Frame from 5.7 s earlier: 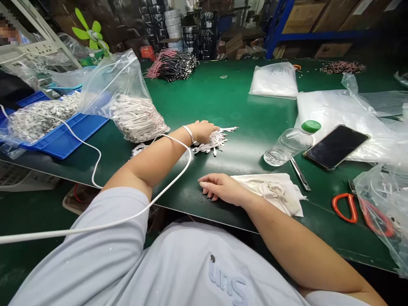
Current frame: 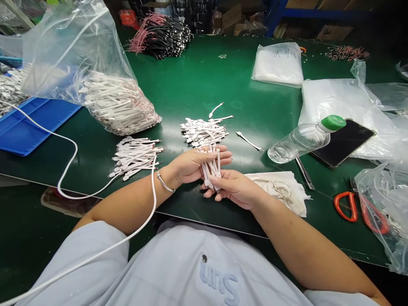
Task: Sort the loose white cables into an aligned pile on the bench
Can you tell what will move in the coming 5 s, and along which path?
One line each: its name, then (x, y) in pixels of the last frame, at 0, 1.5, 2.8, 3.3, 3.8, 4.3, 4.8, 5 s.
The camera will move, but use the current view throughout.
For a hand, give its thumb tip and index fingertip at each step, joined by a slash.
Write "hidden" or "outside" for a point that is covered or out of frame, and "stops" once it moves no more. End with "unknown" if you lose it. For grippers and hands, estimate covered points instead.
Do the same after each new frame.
handful of short white cables: (211, 167) (211, 162) (213, 159) (212, 160) (213, 158) (213, 160) (217, 160) (214, 165)
left hand: (219, 153)/(224, 148) (211, 160)/(221, 144) (208, 142)/(214, 137) (206, 137)/(217, 139) (207, 136)/(221, 140) (217, 163)/(221, 143) (224, 172)/(228, 150) (227, 163)/(227, 156)
right hand: (206, 177)/(205, 181) (212, 167)/(218, 172) (209, 175)/(211, 174) (207, 177)/(209, 177) (209, 175)/(213, 172) (208, 175)/(211, 173) (207, 175)/(212, 182) (205, 179)/(211, 188)

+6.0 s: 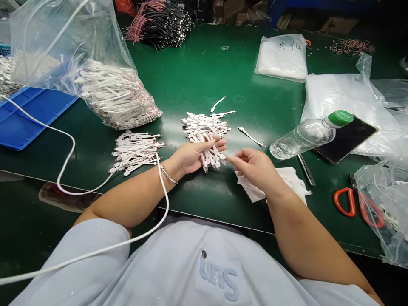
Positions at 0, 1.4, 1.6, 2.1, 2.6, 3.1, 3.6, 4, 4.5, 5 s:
handful of short white cables: (211, 154) (223, 155) (224, 154) (222, 157) (221, 155) (218, 155) (219, 155) (220, 152) (224, 157) (221, 162)
left hand: (217, 142)/(220, 139) (212, 151)/(219, 138) (219, 149)/(224, 141) (225, 147)/(218, 146) (200, 128)/(217, 141) (204, 122)/(224, 136) (204, 126)/(225, 139) (201, 124)/(221, 137) (234, 156)/(232, 161) (232, 160)/(236, 165)
right hand: (223, 158)/(230, 168) (214, 168)/(211, 164) (213, 169)/(211, 165) (213, 167)/(211, 164) (214, 163)/(212, 162) (214, 167)/(210, 168) (216, 165)/(212, 166) (217, 163)/(213, 162) (216, 162)/(213, 158) (209, 170)/(207, 179)

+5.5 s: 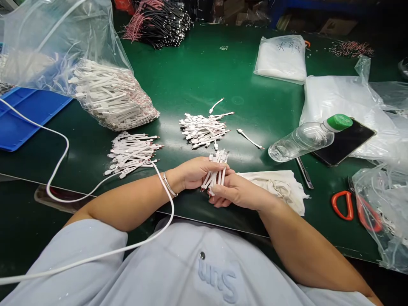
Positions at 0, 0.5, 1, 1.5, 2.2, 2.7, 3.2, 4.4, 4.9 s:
handful of short white cables: (215, 172) (215, 179) (219, 166) (220, 165) (216, 165) (172, 163) hidden hidden hidden
single short white cable: hidden hidden (271, 159) hidden hidden (248, 197) (243, 180) outside outside
left hand: (231, 167)/(230, 173) (235, 178)/(230, 179) (235, 168)/(230, 167) (232, 161)/(226, 172) (231, 159)/(226, 173) (181, 155)/(181, 173) unknown
right hand: (206, 188)/(212, 199) (219, 165)/(216, 159) (285, 134)/(292, 138) (228, 157)/(226, 150) (226, 159)/(227, 152) (222, 162)/(221, 153) (228, 166)/(229, 155) outside unknown

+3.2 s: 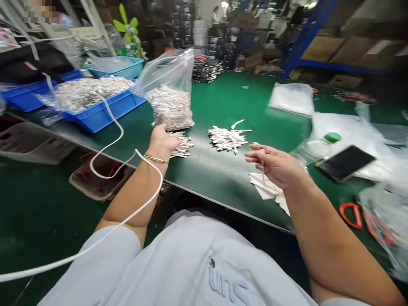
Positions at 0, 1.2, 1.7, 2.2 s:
single short white cable: (263, 167) outside outside hidden
right hand: (252, 154)/(252, 149) outside unknown

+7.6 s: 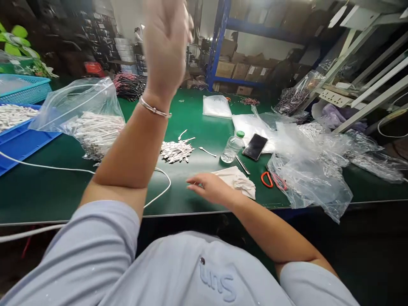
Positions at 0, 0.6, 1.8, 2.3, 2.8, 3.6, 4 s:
aligned pile of short white cables: hidden (117, 179) (117, 179) (118, 177) (121, 175) (130, 176) (132, 171)
left hand: (181, 99)/(181, 111) (143, 163)/(147, 162) (88, 200)/(93, 194) (111, 194)/(120, 191) (119, 189)/(119, 193) (122, 184)/(127, 174) (127, 179)/(128, 176)
right hand: (190, 187)/(187, 183) (186, 170)/(185, 172) (100, 215)/(107, 214) (129, 168)/(136, 168) (136, 168)/(139, 170) (132, 171)/(129, 168) (143, 173)/(148, 169)

